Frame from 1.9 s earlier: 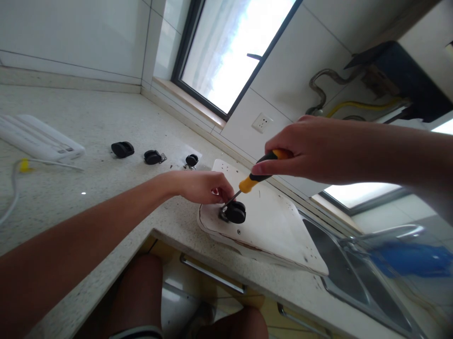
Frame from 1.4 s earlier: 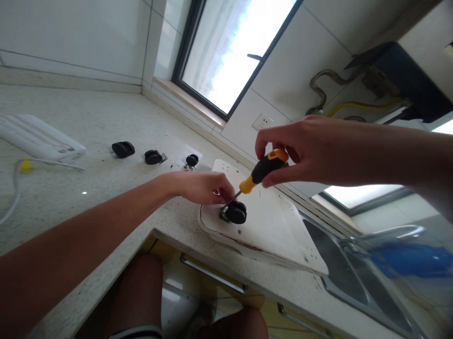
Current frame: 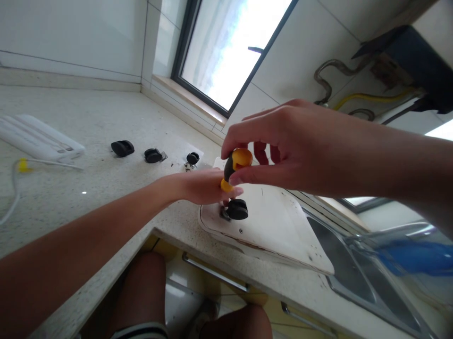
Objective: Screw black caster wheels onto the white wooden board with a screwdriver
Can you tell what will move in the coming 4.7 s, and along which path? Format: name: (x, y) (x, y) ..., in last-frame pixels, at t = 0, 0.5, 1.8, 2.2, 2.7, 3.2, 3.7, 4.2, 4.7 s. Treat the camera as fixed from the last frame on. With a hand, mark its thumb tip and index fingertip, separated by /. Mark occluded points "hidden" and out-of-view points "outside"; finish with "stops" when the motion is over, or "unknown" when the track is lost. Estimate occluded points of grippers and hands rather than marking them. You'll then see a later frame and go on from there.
yellow and black screwdriver: (232, 171) (253, 168) (249, 174) (243, 176) (237, 178) (242, 179) (243, 180) (251, 181) (296, 185)
black caster wheel: (236, 209) (236, 213) (231, 212) (230, 214) (228, 215) (230, 215) (231, 215) (235, 214) (241, 213)
left hand: (243, 194)/(233, 201) (221, 219)/(243, 213) (222, 223)/(230, 216) (220, 225)/(226, 216) (218, 228)/(225, 216) (221, 226)/(227, 218) (222, 225)/(227, 219) (230, 226)/(230, 220) (237, 228)/(240, 212)
right hand: (229, 176)/(226, 162) (247, 169)/(256, 166) (248, 179)/(250, 163) (237, 178)/(250, 164) (232, 189)/(237, 169) (232, 184)/(250, 172) (232, 180)/(256, 174) (233, 176)/(256, 174) (295, 174)/(305, 177)

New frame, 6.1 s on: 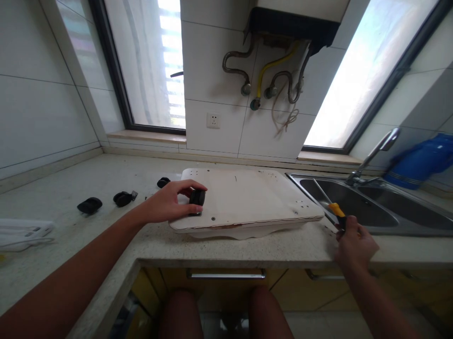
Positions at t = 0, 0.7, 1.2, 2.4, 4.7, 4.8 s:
yellow and black screwdriver: (335, 210) (333, 211) hidden (332, 209) (292, 186) (292, 186)
white wooden board: (244, 199) (244, 199) (244, 199) (249, 199) (253, 204) (253, 204)
black caster wheel: (197, 198) (202, 201) (202, 201) (290, 202) stops
black caster wheel: (124, 199) (124, 199) (124, 199) (124, 199) (127, 196) (136, 197)
left hand: (204, 209)/(206, 191) (195, 205)/(205, 189) (194, 197)/(203, 190) (183, 217)/(188, 214) (142, 190)/(124, 192) unknown
right hand: (348, 215)/(343, 219) (337, 212)/(346, 224) unknown

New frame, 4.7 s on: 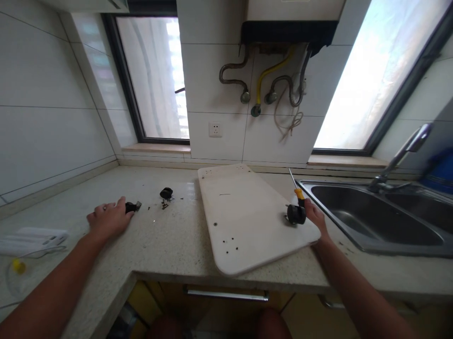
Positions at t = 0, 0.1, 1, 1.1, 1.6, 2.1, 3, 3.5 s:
black caster wheel: (131, 207) (138, 209) (228, 228) (229, 231) (230, 232) (231, 234) (231, 234) (230, 237)

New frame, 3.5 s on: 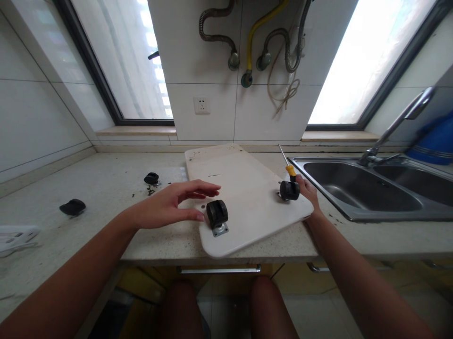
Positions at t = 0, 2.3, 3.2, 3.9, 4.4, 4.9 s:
yellow and black screwdriver: (291, 171) (319, 172) (348, 299) (348, 290) hidden hidden
small dark screw: hidden hidden (222, 231) (229, 230) (233, 227) hidden
left hand: (206, 214)/(218, 188) (182, 167)/(186, 168) (226, 221)/(237, 225) (224, 223)/(237, 225) (232, 224)/(241, 222) (203, 197)/(213, 183)
right hand: (292, 176)/(290, 178) (325, 177)/(314, 179) outside/(397, 311) outside/(391, 297) unknown

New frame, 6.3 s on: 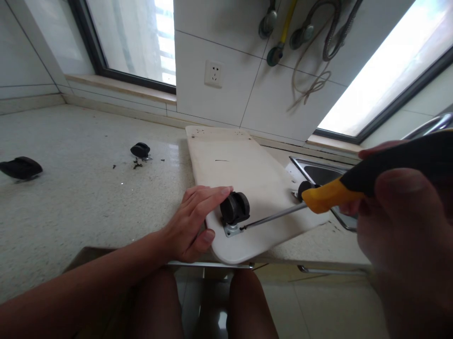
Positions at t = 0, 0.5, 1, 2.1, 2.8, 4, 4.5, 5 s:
black caster wheel: (234, 209) (226, 213) (220, 218) (218, 225) (221, 220) stops
left hand: (215, 238)/(229, 193) (215, 234)/(227, 193) (215, 231)/(227, 195) (216, 231)/(226, 196) (230, 248)/(227, 193) (221, 224)/(225, 190) stops

